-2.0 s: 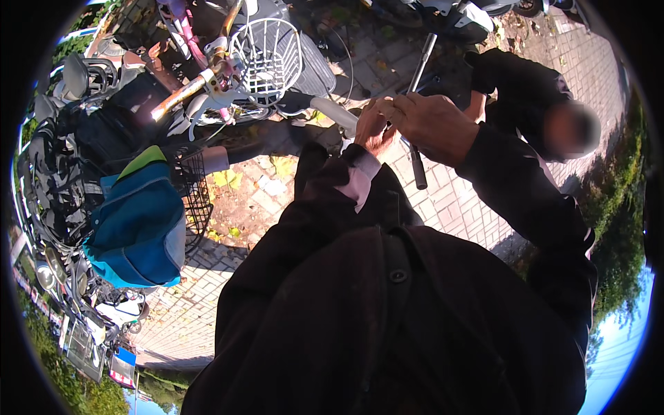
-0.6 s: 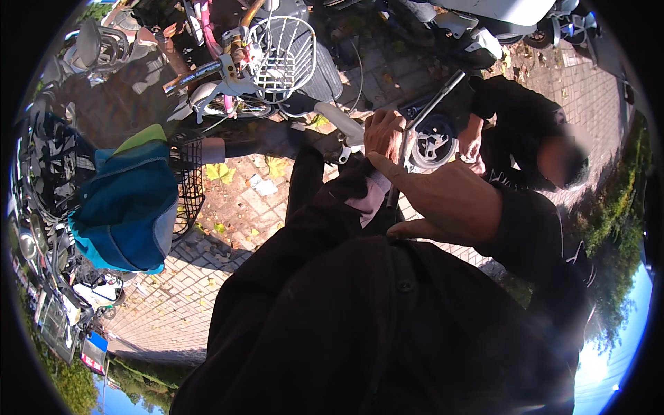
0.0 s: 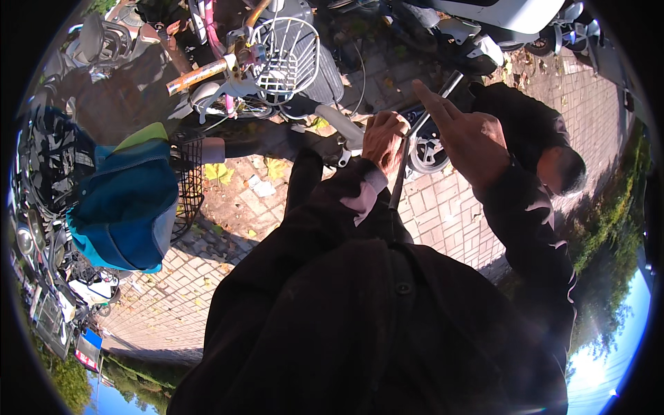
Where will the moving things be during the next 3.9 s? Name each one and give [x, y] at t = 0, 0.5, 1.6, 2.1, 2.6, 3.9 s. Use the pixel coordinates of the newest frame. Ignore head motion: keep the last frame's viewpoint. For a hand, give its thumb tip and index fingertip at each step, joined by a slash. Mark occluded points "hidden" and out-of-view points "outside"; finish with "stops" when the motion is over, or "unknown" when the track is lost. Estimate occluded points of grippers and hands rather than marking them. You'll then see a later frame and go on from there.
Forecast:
Y-shaped metal socket wrench: [409, 135] [406, 135] [410, 138] [416, 131] [408, 136] [393, 130]
left hand: [408, 134]/[407, 130] [404, 141]/[402, 133] [404, 144]/[406, 135] [416, 139]/[412, 127] [404, 142]/[406, 125] [391, 138]/[394, 119]
right hand: [448, 128]/[424, 82] [402, 112]/[388, 58] [431, 127]/[419, 68] [437, 160]/[431, 128] [410, 155]/[402, 108] [393, 116]/[395, 73]

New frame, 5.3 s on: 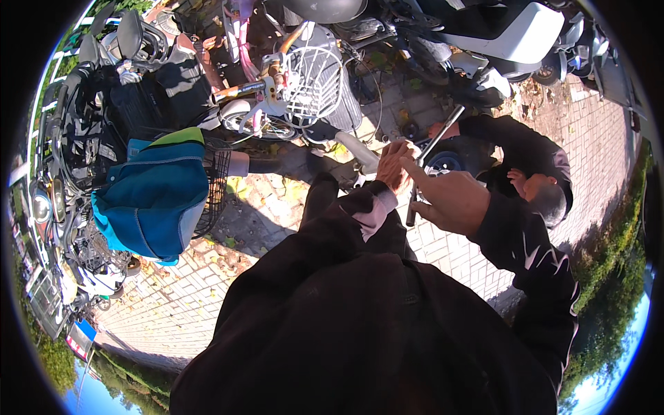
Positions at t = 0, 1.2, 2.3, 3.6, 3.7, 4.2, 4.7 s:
Y-shaped metal socket wrench: [417, 164] [425, 158] [421, 154] [414, 157] [413, 157] [409, 157] [405, 150]
left hand: [416, 167]/[413, 154] [419, 164]/[419, 155] [421, 160]/[418, 153] [412, 157]/[408, 144] [411, 163]/[409, 153] [402, 159]/[407, 153] [404, 154]/[405, 150]
right hand: [428, 205]/[411, 160] [441, 147]/[429, 104] [471, 159]/[451, 116] [397, 210]/[389, 149] [379, 157]/[382, 95] [439, 125]/[437, 70] [439, 139]/[427, 113]

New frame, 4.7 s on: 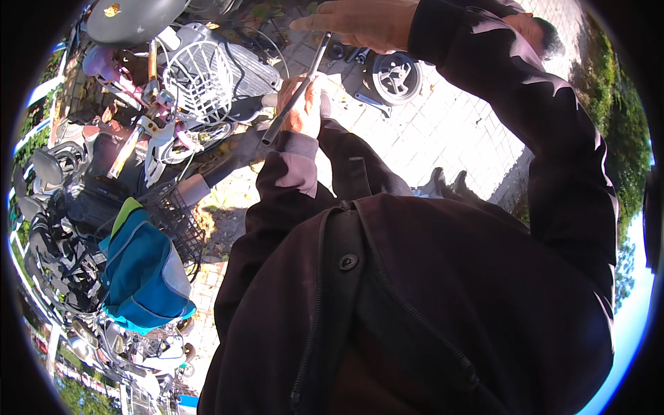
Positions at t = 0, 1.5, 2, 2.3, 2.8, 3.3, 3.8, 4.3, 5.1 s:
Y-shaped metal socket wrench: [309, 79] [265, 137] [267, 134] [268, 123] [275, 162] [321, 169] [316, 179] [297, 168] [280, 177]
rusty metal stem tube: hidden [312, 106] [330, 68] [377, 61] [376, 114] [374, 116] [375, 107] [370, 76] [327, 80]
left hand: [315, 82]/[315, 77] [271, 136]/[276, 138] [274, 134]/[281, 138] [277, 125]/[282, 128] [280, 165]/[286, 168] [325, 169]/[329, 172] [317, 178]/[323, 187] [301, 168]/[308, 179] [284, 175]/[289, 184]
right hand: [333, 44]/[300, 29] [290, 115]/[299, 110] [293, 80]/[305, 82] [372, 12]/[356, 33] [358, 97]/[363, 102] [359, 100]/[364, 104] [365, 95]/[368, 100] [383, 71]/[371, 63] [312, 88]/[324, 70]

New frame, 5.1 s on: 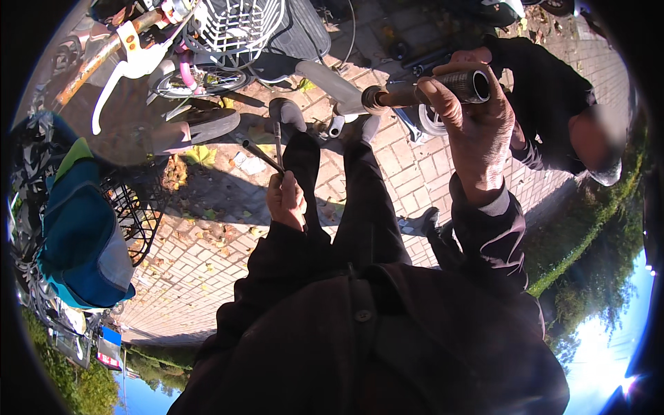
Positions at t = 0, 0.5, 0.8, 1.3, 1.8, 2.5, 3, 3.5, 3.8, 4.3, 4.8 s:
Y-shaped metal socket wrench: [283, 172] [285, 169] [284, 169] [294, 181] [389, 189] [381, 128] [385, 125] [391, 133] [426, 153] [481, 194] [490, 228]
rusty metal stem tube: [434, 91] [406, 94] [394, 98] stops
small rusty wedge nut: hidden hidden hidden hidden hidden [409, 136] [400, 133] [404, 142] [439, 164] [490, 206] [499, 235]
long steel bolt with lever: hidden hidden hidden hidden hidden hidden hidden [416, 119] [478, 156] [526, 216] [526, 243]
left hand: [290, 172]/[291, 184] [292, 171]/[294, 181] [291, 172]/[292, 184] [300, 181]/[302, 198] [392, 188]/[393, 201] [391, 134]/[391, 139] [395, 130]/[396, 136] [397, 138]/[402, 139] [434, 163]/[437, 162] [489, 208]/[486, 202] [496, 242]/[496, 228]
right hand: [414, 92]/[439, 76] [388, 97]/[411, 76] [395, 91]/[407, 62] [437, 102]/[450, 87] [467, 84]/[467, 84] [407, 144]/[401, 128] [389, 84]/[389, 79] [419, 115]/[416, 110] [489, 152]/[483, 144] [534, 218]/[530, 208] [551, 253]/[536, 247]

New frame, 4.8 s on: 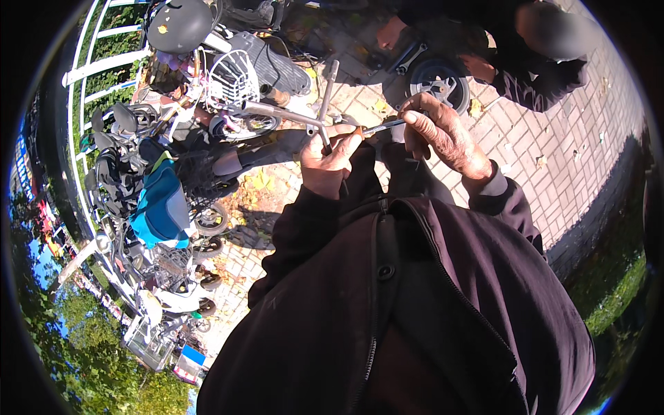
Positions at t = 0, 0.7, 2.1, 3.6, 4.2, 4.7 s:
Y-shaped metal socket wrench: [321, 124] [317, 135] [320, 145] [330, 141] [321, 147] [294, 145]
small rusty wedge nut: [359, 132] [355, 141] [354, 153] [359, 152] [351, 156] [318, 155]
long steel bolt with lever: [389, 124] [387, 136] [380, 154] [371, 157] [376, 161] [337, 156]
left hand: [354, 138]/[348, 127] [355, 146]/[345, 128] [354, 162]/[349, 143] [358, 164]/[352, 141] [348, 164]/[344, 149] [315, 161]/[313, 148]
right hand: [407, 112]/[409, 124] [411, 121]/[404, 141] [398, 162]/[395, 150] [376, 161]/[383, 173] [363, 155]/[369, 171] [323, 151]/[334, 166]

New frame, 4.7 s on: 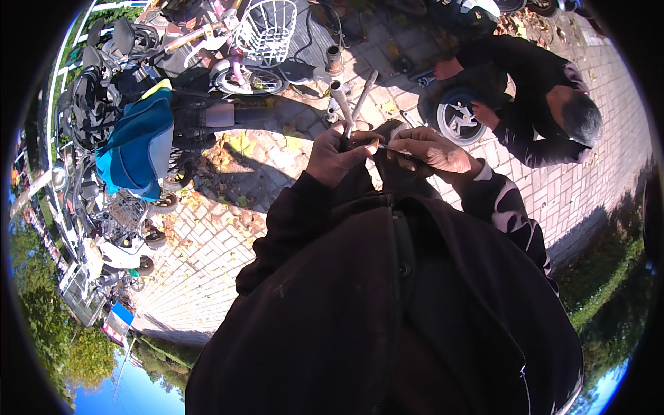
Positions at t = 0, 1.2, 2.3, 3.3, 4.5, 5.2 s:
Y-shaped metal socket wrench: [350, 122] [294, 67] [297, 98] [297, 88] [317, 47] [319, 48]
small rusty wedge nut: [372, 143] [326, 63] hidden hidden hidden hidden
long steel bolt with lever: [397, 153] [340, 44] stops
left hand: [370, 147]/[366, 133] [319, 68]/[320, 70] [314, 97]/[316, 95] [319, 89]/[316, 86] [331, 44]/[331, 42] [334, 48]/[334, 46]
right hand: [394, 144]/[392, 160] [347, 17]/[339, 32] [332, 33]/[333, 33] [339, 31]/[336, 31] [334, 39]/[334, 38] [336, 41]/[336, 38]

